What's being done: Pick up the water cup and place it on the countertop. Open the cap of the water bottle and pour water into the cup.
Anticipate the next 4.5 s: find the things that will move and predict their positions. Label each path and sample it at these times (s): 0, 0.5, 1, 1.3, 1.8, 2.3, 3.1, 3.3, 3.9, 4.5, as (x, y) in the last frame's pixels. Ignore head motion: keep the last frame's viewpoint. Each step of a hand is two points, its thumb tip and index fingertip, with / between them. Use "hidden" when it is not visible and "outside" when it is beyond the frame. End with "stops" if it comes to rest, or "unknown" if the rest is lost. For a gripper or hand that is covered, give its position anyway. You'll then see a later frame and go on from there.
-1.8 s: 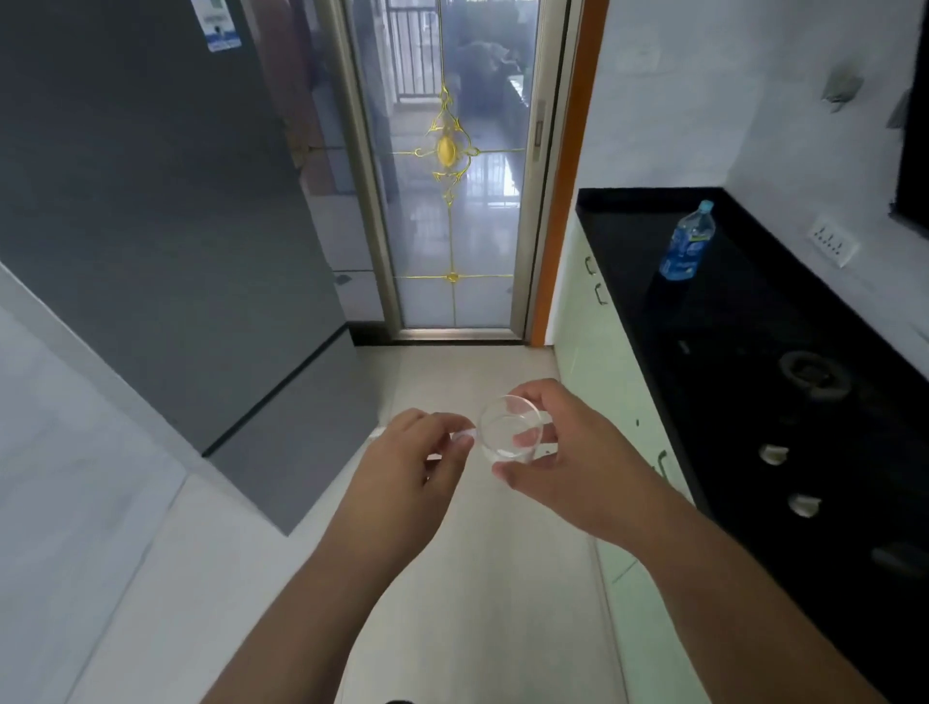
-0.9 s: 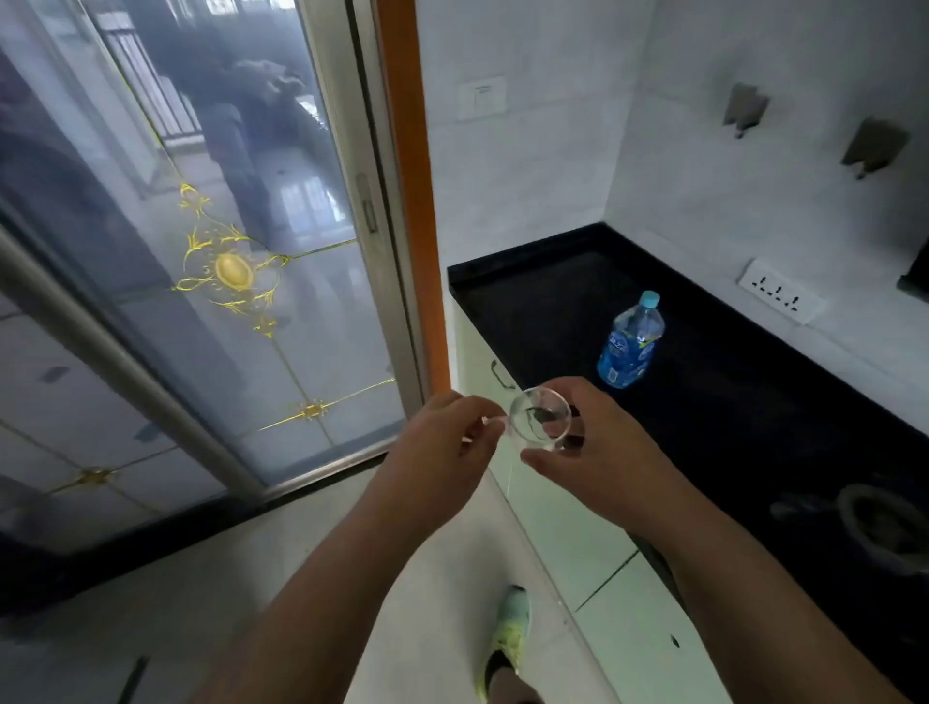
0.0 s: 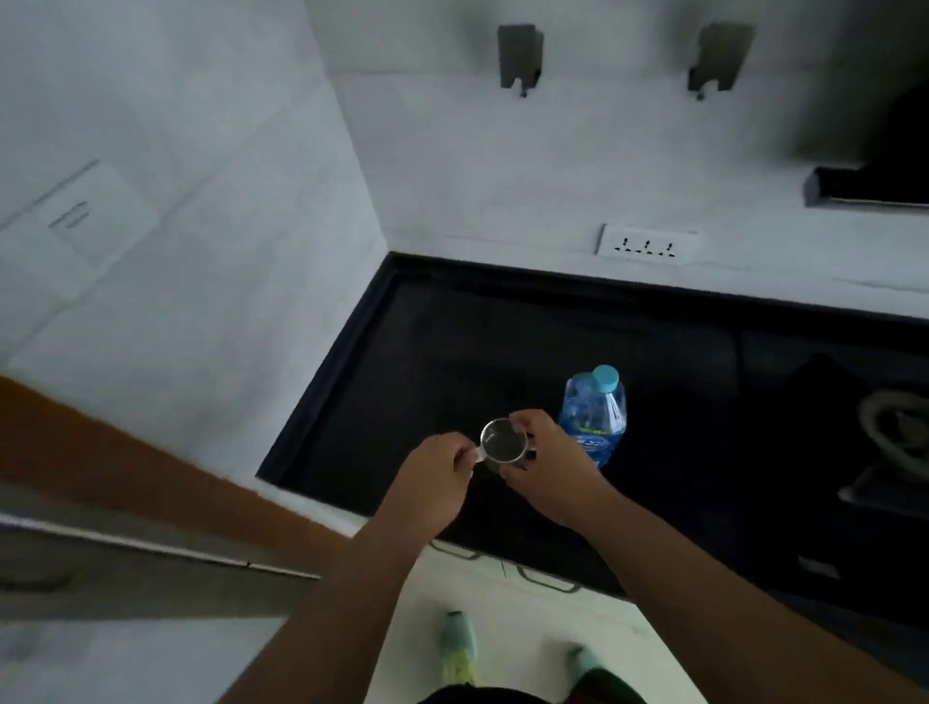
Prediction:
small clear cup with handle: (502, 441) (513, 435) (517, 436) stops
blue plastic water bottle: (592, 417) (592, 417) (592, 417) (581, 416) (592, 424) (629, 328) (621, 222) (598, 250) (596, 245) (591, 258)
teal bottle cap: (605, 377) (605, 377) (605, 377) (607, 377) (606, 380) (689, 212) (734, 27) (721, 59) (724, 115) (661, 150)
left hand: (476, 451)/(480, 461) (492, 435)/(494, 443) (494, 448)/(495, 417) (564, 422)/(556, 360) (600, 447)/(593, 366) (691, 348)/(639, 246) (698, 227)/(642, 102) (626, 281)/(648, 142) (631, 297)/(638, 152) (629, 305)/(613, 187)
right hand: (495, 472)/(510, 421) (523, 470)/(529, 438) (528, 465)/(528, 443) (593, 378)/(596, 362) (591, 378)/(611, 376) (663, 202)/(701, 216) outside/(772, 64) (646, 41)/(747, 74) (668, 162)/(708, 135) (709, 196)/(679, 202)

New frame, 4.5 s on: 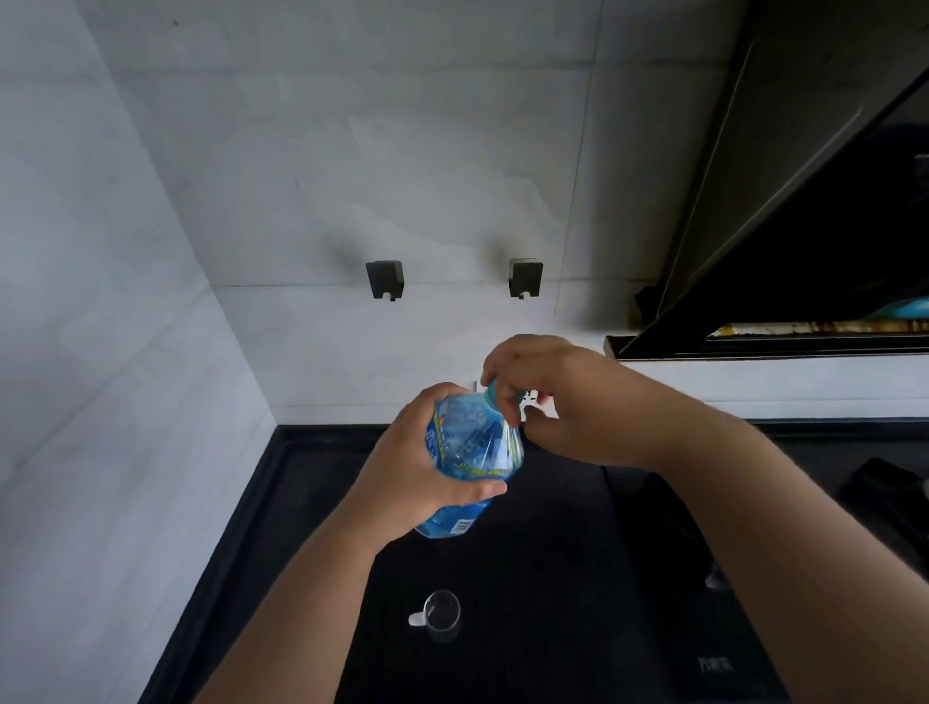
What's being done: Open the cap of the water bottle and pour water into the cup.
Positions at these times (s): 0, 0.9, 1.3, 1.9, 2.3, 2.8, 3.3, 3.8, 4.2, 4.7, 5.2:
small clear cup with handle: (441, 614) (441, 614) (441, 614) (441, 614) (442, 610) (442, 606) (443, 599) (442, 459) (436, 460) (423, 468) (423, 458)
blue plastic water bottle: (467, 453) (512, 539) (512, 574) (513, 576) (510, 578) (509, 577) (509, 578) (541, 420) (573, 382) stops
teal bottle cap: (496, 392) (539, 504) (550, 535) (557, 574) (545, 585) stops
left hand: (503, 491)/(473, 398) (531, 585)/(512, 488) (522, 610)/(505, 531) (515, 613)/(494, 530) (494, 622)/(476, 529) (419, 633)/(425, 603) (432, 614)/(436, 629) (414, 448)/(433, 477) (396, 428)/(416, 471) (396, 431)/(411, 477) (405, 426)/(416, 472)
right hand: (535, 411)/(516, 423) (558, 486)/(558, 465) (553, 547)/(548, 530) (547, 589)/(547, 579) (571, 607)/(568, 575) (506, 628)/(518, 536) (492, 611)/(526, 541) (519, 469)/(568, 379) (555, 438)/(572, 320) (558, 442)/(556, 335) (562, 435)/(561, 331)

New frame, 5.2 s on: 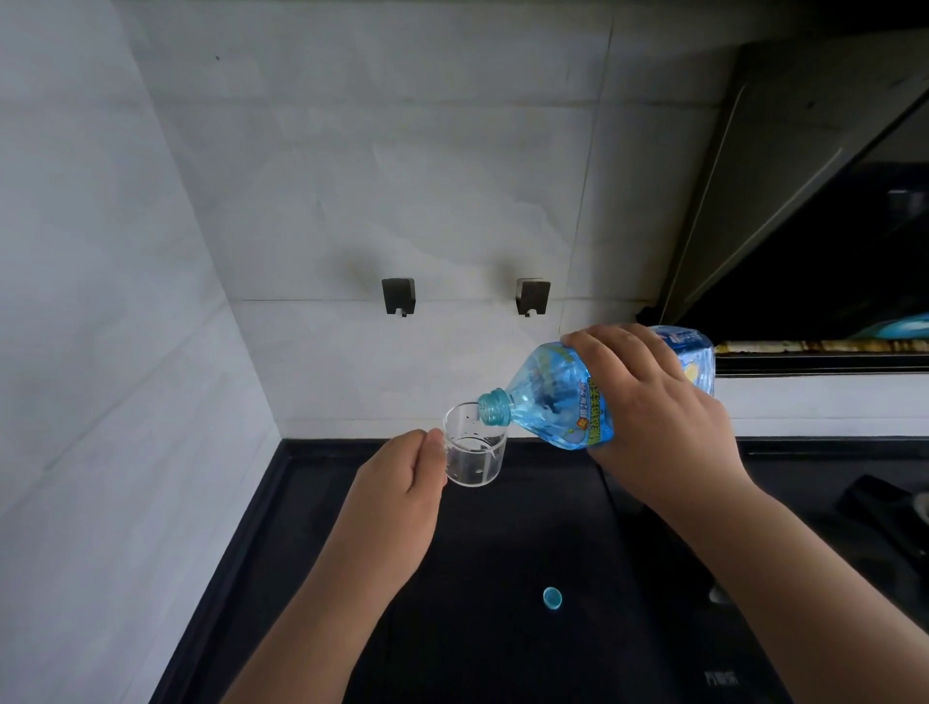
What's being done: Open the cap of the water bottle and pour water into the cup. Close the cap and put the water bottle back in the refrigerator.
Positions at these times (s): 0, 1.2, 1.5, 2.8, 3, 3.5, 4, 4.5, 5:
small clear cup with handle: (473, 444) (479, 455) (475, 456) (425, 530) (432, 556) (457, 588) stops
blue plastic water bottle: (592, 389) (601, 396) (602, 395) (522, 537) (511, 577) (505, 615) (506, 623) (516, 606) (518, 607)
teal bottle cap: (552, 598) (552, 598) (552, 598) hidden hidden hidden (550, 590) (547, 605) (551, 537)
left hand: (436, 427)/(443, 472) (446, 439)/(453, 484) (441, 441)/(444, 489) (408, 542)/(425, 565) (424, 574)/(440, 591) (446, 605)/(455, 620) (450, 613)/(444, 610) (545, 630)/(514, 550) (545, 640)/(509, 559)
right hand: (578, 440)/(578, 341) (594, 448)/(586, 348) (592, 449)/(583, 348) (508, 564)/(541, 489) (496, 606)/(526, 528) (496, 653)/(518, 574) (569, 636)/(548, 587) (558, 629)/(538, 611) (537, 556)/(549, 530)

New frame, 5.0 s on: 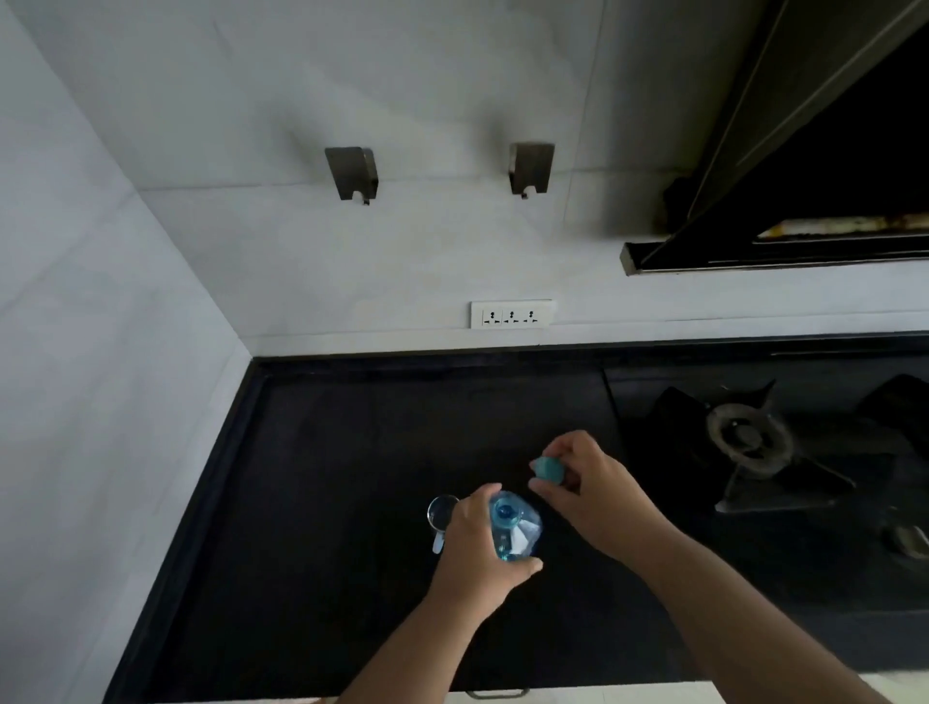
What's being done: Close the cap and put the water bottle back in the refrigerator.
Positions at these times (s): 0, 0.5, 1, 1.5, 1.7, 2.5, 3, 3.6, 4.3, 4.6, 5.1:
blue plastic water bottle: (511, 530) (509, 538) (512, 536) (506, 536) (505, 540) (507, 541) (512, 542) (511, 550) (598, 409) (673, 433) outside
teal bottle cap: (547, 469) (502, 505) (502, 506) (501, 502) (497, 498) (497, 501) (502, 500) (540, 444) (635, 304) (744, 314) outside
left hand: (540, 566)/(501, 484) (523, 558)/(498, 480) (522, 562)/(502, 491) (534, 563)/(510, 491) (533, 561)/(514, 484) (531, 560)/(515, 488) (527, 560)/(515, 492) (534, 555)/(518, 491) (638, 466)/(628, 306) (702, 517)/(728, 322) outside
right hand: (531, 486)/(546, 457) (521, 513)/(483, 484) (521, 504)/(497, 494) (499, 524)/(502, 484) (519, 521)/(509, 493) (518, 524)/(489, 489) (509, 523)/(499, 495) (503, 489)/(529, 514) (612, 513)/(602, 398) (680, 561)/(698, 444) outside

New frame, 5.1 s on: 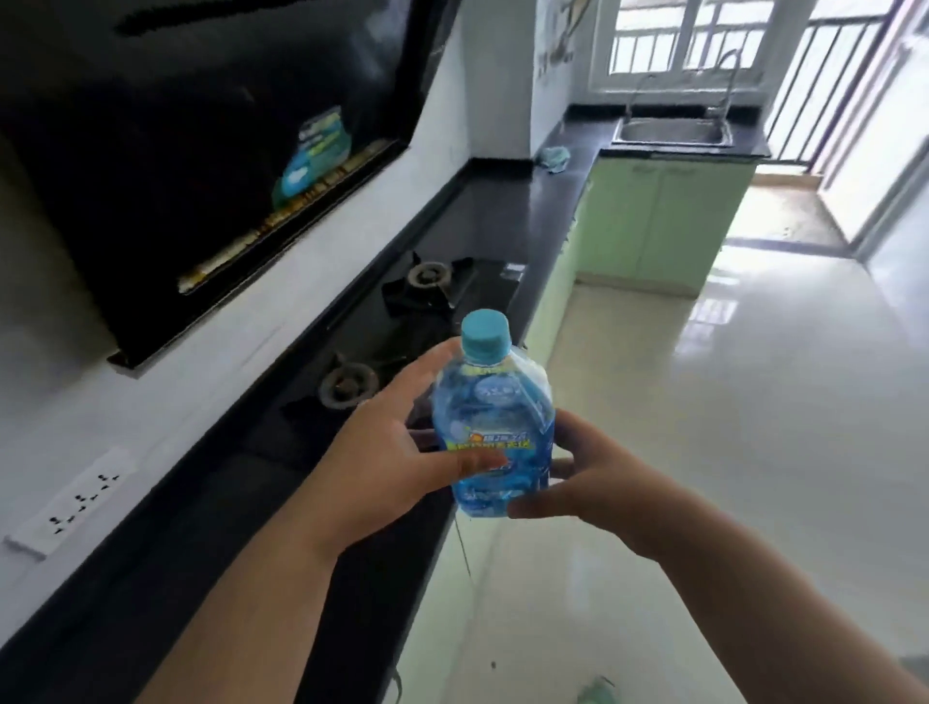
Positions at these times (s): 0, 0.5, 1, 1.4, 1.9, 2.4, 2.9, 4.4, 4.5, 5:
blue plastic water bottle: (492, 424) (876, 356) outside outside outside outside outside outside outside outside
teal bottle cap: (485, 334) (899, 276) outside outside outside outside outside outside outside outside
left hand: (497, 462)/(474, 344) (908, 386)/outside outside outside outside outside outside outside outside outside
right hand: (507, 514)/(502, 421) (850, 441)/(860, 373) outside outside outside outside outside outside outside outside

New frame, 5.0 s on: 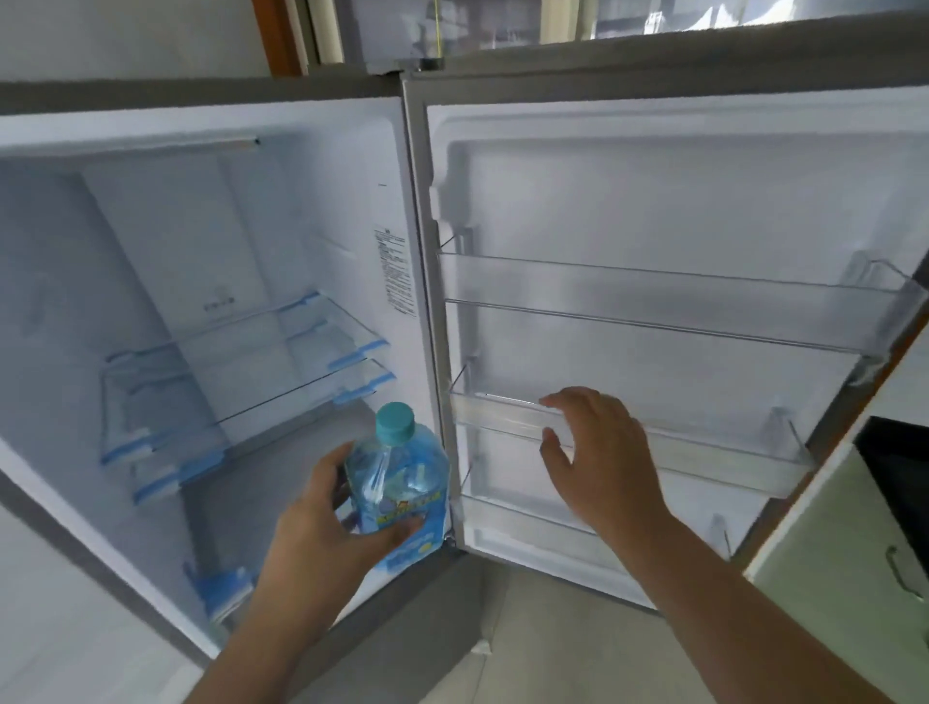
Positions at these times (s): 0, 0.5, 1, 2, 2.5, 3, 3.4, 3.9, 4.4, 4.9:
blue plastic water bottle: (398, 491) (264, 541) (264, 541) (252, 511) (263, 488) (275, 510) (310, 531) (320, 562) (335, 582) (340, 593)
teal bottle cap: (395, 422) (269, 511) (259, 520) (243, 493) (256, 468) (270, 490) (259, 549) (261, 591) hidden hidden
clear refrigerator drawer: (261, 566) (261, 566) (343, 556) (335, 553) (313, 517) (297, 518) stops
left hand: (420, 531)/(374, 454) (286, 574)/(245, 525) (282, 569)/(242, 529) (276, 526)/(232, 503) (287, 505)/(242, 481) (296, 532)/(255, 500) (313, 541)/(285, 524) (253, 578)/(268, 584) (280, 622)/(286, 616) (300, 619)/(296, 625)
right hand: (553, 436)/(548, 406) (323, 563)/(318, 542) (394, 541)/(372, 574) (391, 568)/(380, 594) (347, 577)/(356, 550) (341, 569)/(353, 545) (347, 557)/(331, 512) (346, 560)/(349, 532) (342, 570)/(355, 542) (359, 576)/(362, 550)

